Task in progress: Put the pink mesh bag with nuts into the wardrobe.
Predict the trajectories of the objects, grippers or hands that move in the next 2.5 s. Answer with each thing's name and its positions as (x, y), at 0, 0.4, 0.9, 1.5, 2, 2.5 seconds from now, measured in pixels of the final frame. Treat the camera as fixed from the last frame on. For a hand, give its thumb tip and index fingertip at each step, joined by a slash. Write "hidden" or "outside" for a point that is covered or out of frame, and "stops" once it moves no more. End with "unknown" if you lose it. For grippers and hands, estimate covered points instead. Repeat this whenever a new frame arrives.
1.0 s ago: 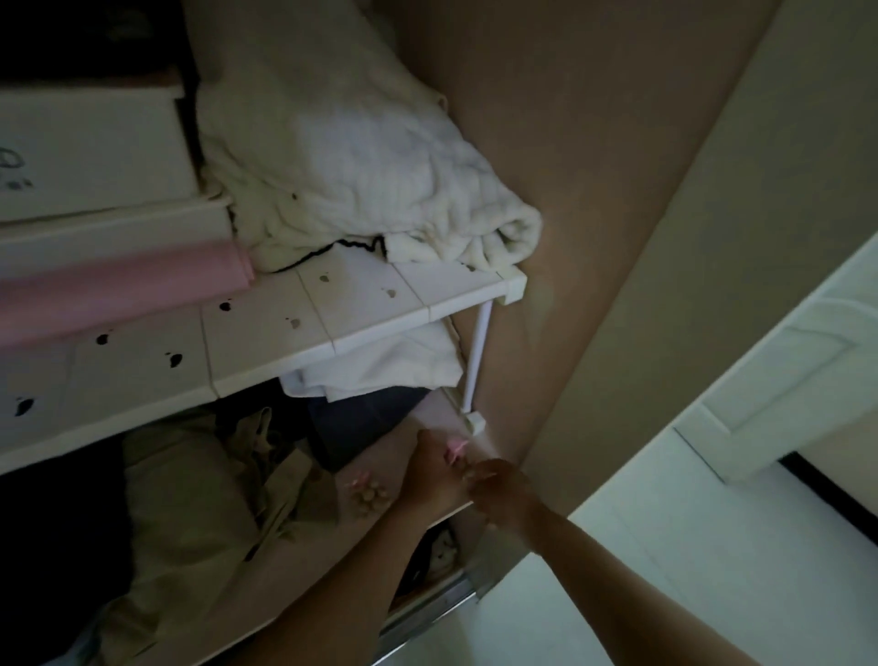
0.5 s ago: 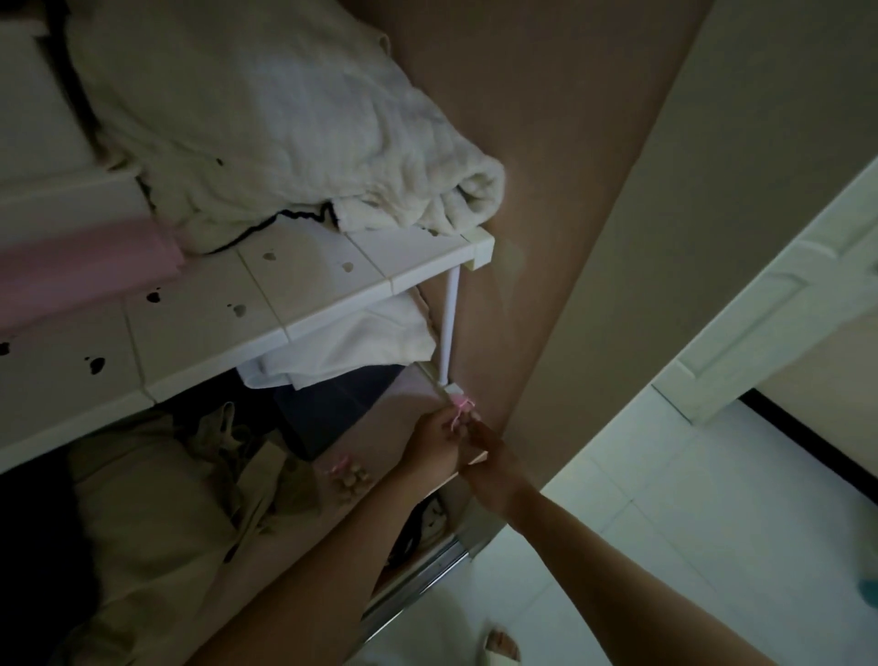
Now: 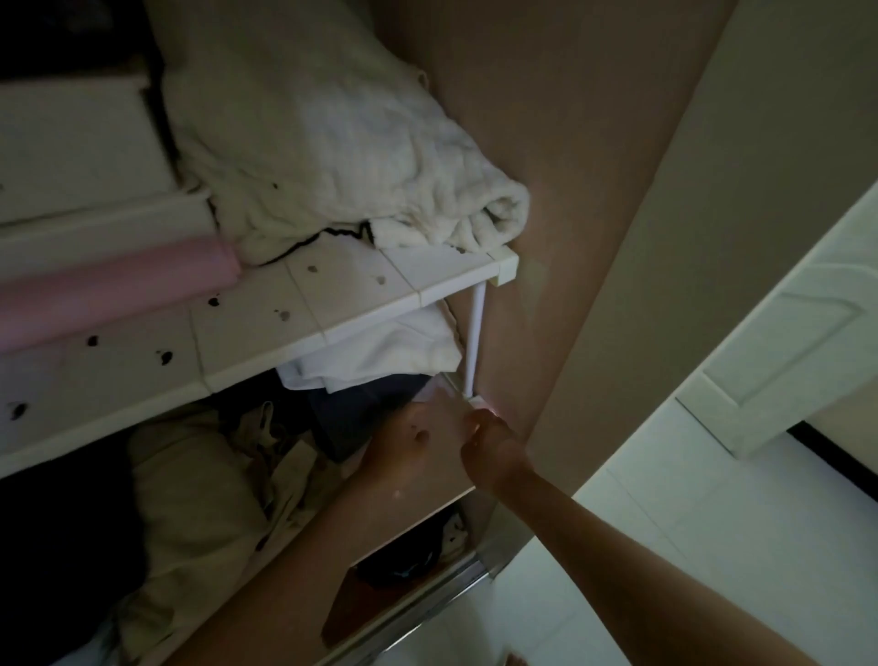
pink mesh bag with nuts: (374, 479) (375, 478) (385, 453) (583, 288) hidden outside
left hand: (420, 433)/(425, 415) (383, 484)/(369, 483) (392, 470)/(382, 452) (605, 323)/(597, 250) unknown
right hand: (469, 444)/(465, 422) (374, 505)/(382, 458) (404, 484)/(388, 439) (585, 349)/(593, 219) unknown

